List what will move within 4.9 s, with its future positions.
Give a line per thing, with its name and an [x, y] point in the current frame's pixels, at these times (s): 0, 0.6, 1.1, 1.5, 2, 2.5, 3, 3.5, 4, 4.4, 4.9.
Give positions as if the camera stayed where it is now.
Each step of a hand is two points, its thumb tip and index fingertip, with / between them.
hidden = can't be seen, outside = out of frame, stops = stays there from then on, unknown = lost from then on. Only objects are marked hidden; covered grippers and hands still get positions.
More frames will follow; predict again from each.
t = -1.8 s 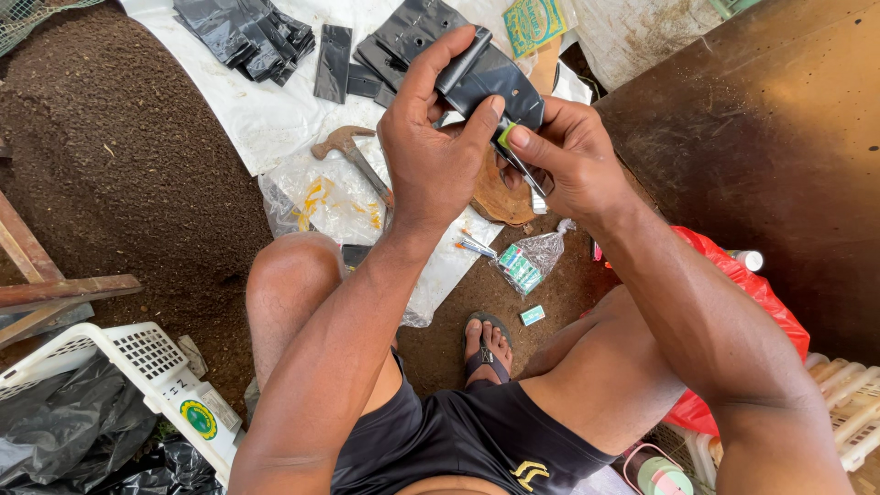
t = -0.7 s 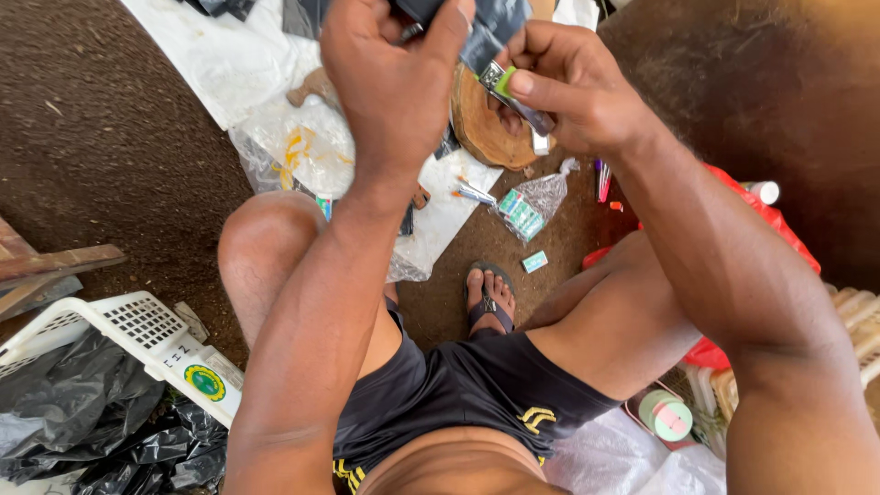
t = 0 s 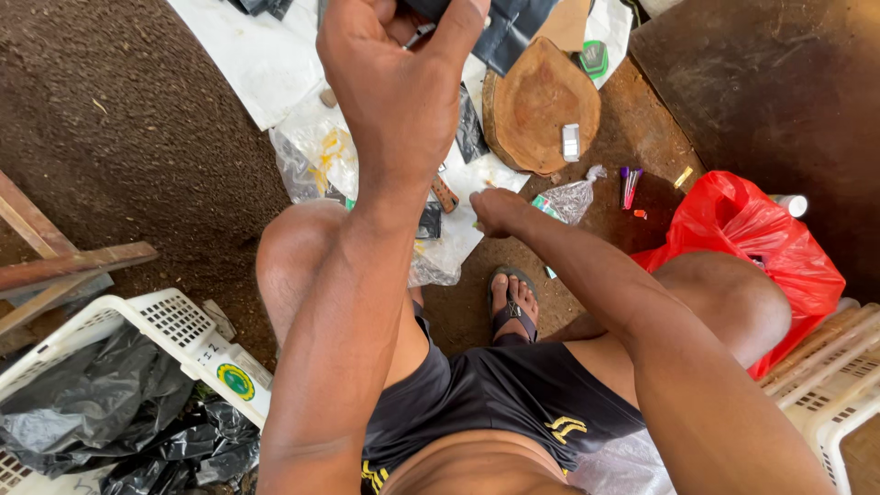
folded black plastic bag strip: [495, 25] outside outside outside outside [533, 5] [552, 24] [544, 21] [556, 24] [568, 30] [573, 33]
blue-tipped stapler: hidden hidden [539, 124] [532, 128] [541, 121] [591, 108] [576, 122] [572, 129] stops
left hand: outside outside [502, 0]/outside outside [512, 9]/outside [538, 35]/outside [551, 55]/outside [553, 51]/outside [558, 55]/outside [567, 60]/outside [571, 64]/outside
right hand: [479, 227]/[483, 208] [439, 155]/[450, 143] [543, 139]/[552, 133] [536, 146]/[548, 131] [540, 136]/[550, 126] [567, 127]/[595, 114] [548, 138]/[578, 120] [586, 131]/[590, 59] [603, 118]/[552, 85] [600, 120]/[560, 84] [593, 123]/[563, 87]

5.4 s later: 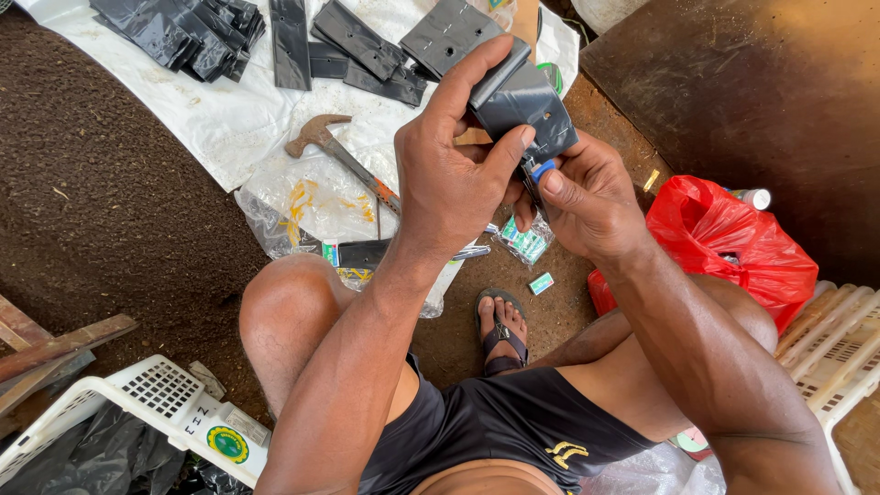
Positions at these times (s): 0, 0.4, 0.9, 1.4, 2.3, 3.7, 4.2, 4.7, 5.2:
folded black plastic bag strip: [524, 106] [523, 111] [528, 112] [508, 99] [462, 67] [487, 83] [516, 79] [525, 79] [513, 62]
blue-tipped stapler: [536, 182] [537, 170] [541, 169] [533, 144] [564, 157] [569, 143] [543, 159] [551, 161] [554, 172]
left hand: [527, 128]/[503, 50] [524, 133]/[503, 52] [530, 137]/[509, 55] [510, 129]/[478, 50] [471, 99]/[410, 20] [521, 142]/[450, 24] [541, 166]/[480, 24] [535, 162]/[470, 33] [547, 166]/[455, 27]
right hand: [551, 173]/[524, 145] [543, 167]/[524, 148] [540, 169]/[527, 151] [519, 166]/[541, 150] [579, 160]/[555, 143] [587, 151]/[564, 135] [556, 174]/[563, 150] [570, 181]/[583, 143] [576, 191]/[558, 155]

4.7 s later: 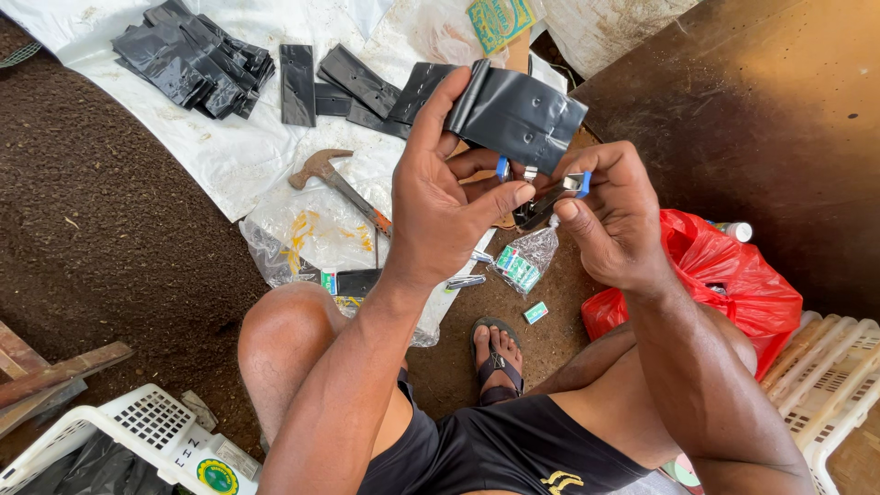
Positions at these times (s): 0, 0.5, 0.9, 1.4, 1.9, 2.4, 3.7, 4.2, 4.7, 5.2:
folded black plastic bag strip: [517, 115] [507, 101] [527, 111] [518, 110] [453, 79] [435, 97] [456, 112] [450, 116] [448, 166] [468, 145]
blue-tipped stapler: [542, 188] [544, 198] [547, 207] [555, 199] [533, 182] [472, 208] [473, 231] [471, 229] [474, 239] [476, 244]
left hand: [527, 189]/[468, 75] [538, 192]/[456, 71] [547, 206]/[473, 78] [546, 205]/[467, 84] [491, 163]/[395, 68] [453, 139]/[388, 82] [468, 148]/[409, 98] [464, 148]/[407, 99] [458, 177]/[431, 148] [472, 175]/[423, 131]
right hand: [559, 206]/[570, 173] [564, 215]/[548, 183] [560, 226]/[550, 201] [541, 223]/[540, 197] [569, 196]/[580, 163] [499, 271]/[504, 224] [492, 236]/[485, 193] [489, 245]/[494, 236] [499, 216]/[491, 196] [495, 211]/[494, 196]

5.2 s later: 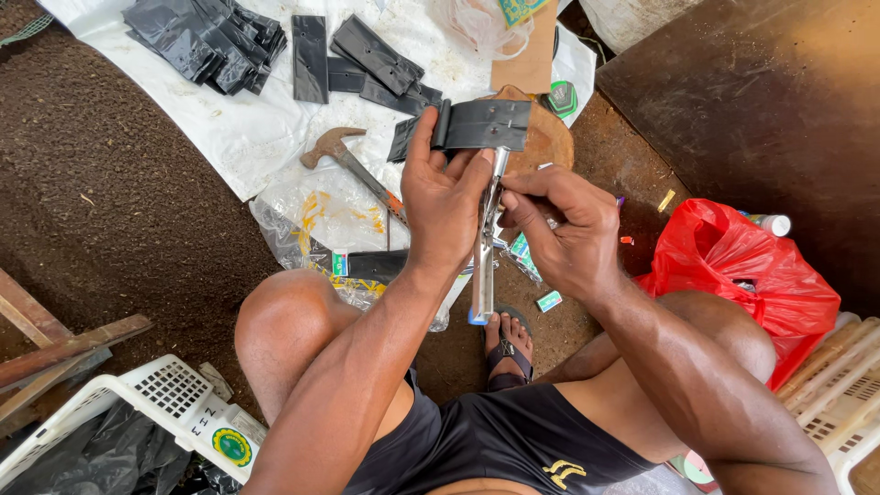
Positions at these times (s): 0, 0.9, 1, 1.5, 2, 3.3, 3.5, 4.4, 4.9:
folded black plastic bag strip: [481, 125] [438, 88] [427, 80] [489, 96] [473, 97] [453, 99] [463, 102] [492, 149] [486, 161]
blue-tipped stapler: [487, 231] [486, 213] [492, 192] [539, 177] [547, 203] [599, 189] [612, 188] [605, 129] [598, 113]
left hand: [484, 158]/[434, 110] [469, 134]/[376, 75] [463, 129]/[363, 70] [518, 161]/[422, 86] [516, 175]/[417, 91] [473, 149]/[397, 80] [475, 146]/[409, 74] [472, 135]/[485, 117] [483, 144]/[488, 118]
right hand: [507, 198]/[505, 182] [532, 251]/[493, 177] [549, 265]/[508, 158] [566, 185]/[534, 158] [543, 234]/[542, 204] [636, 196]/[586, 184] [647, 189]/[595, 185] [597, 154]/[607, 135] [577, 139]/[593, 127]

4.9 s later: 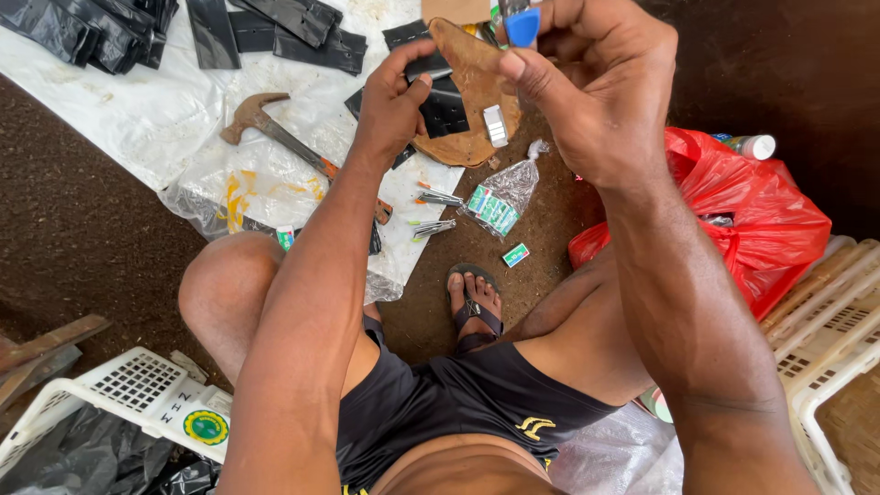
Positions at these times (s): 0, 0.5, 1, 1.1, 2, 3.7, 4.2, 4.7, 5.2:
folded black plastic bag strip: [440, 99] [454, 89] [438, 117] [438, 119] [431, 101] stops
blue-tipped stapler: [517, 22] [488, 44] [443, 83] [441, 82] [496, 182] [523, 199] stops
orange-tipped stapler: [440, 198] [440, 198] [440, 198] [440, 198] [440, 198] [461, 35] [457, 169] [435, 195] [435, 185]
small open white staple box: [495, 125] [495, 125] [495, 125] [495, 125] [495, 125] [495, 125] [495, 125] [498, 104] [500, 99]
left hand: [431, 79]/[434, 47] [447, 78]/[425, 50] [438, 123]/[418, 91] [435, 120]/[416, 90] [372, 153]/[366, 147] [451, 35]/[445, 34] [482, 132]/[485, 160] [455, 152]/[463, 174] [443, 146]/[458, 155]
right hand: [501, 61]/[520, 41] [501, 63]/[510, 43] [460, 98]/[461, 79] [446, 103]/[446, 83] [486, 200]/[503, 188] [555, 34]/[545, 36] [499, 139]/[489, 127] [515, 109]/[509, 98] [504, 104]/[505, 98]

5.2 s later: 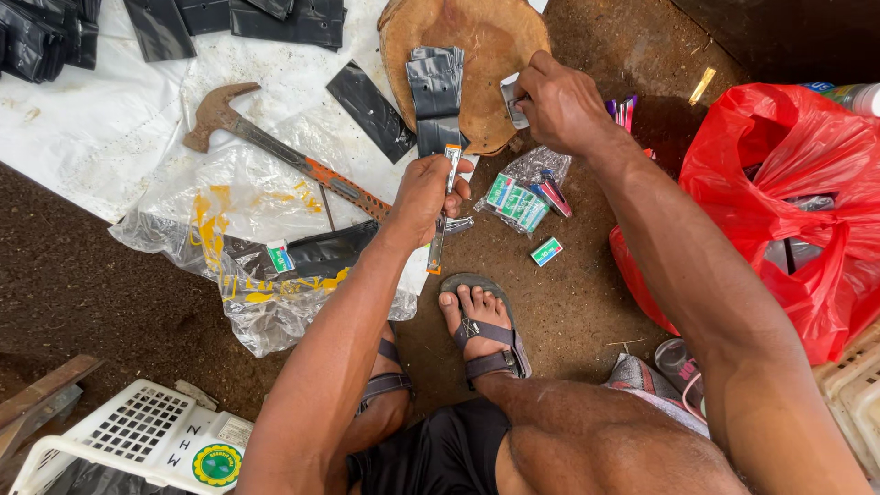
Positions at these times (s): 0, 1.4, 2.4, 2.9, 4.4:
orange-tipped stapler: [443, 209] [469, 198] [444, 152] [443, 150] [435, 151]
strip of staples: hidden [500, 33] [500, 33] [500, 33] [525, 38]
left hand: [450, 162]/[468, 169] [468, 184]/[482, 113] [449, 136]/[460, 122] [447, 134]/[457, 119] [440, 133]/[449, 121]
right hand: [520, 103]/[521, 96] [506, 163]/[496, 149] [492, 33]/[496, 23] [522, 21]/[511, 18] [539, 50]/[534, 31]

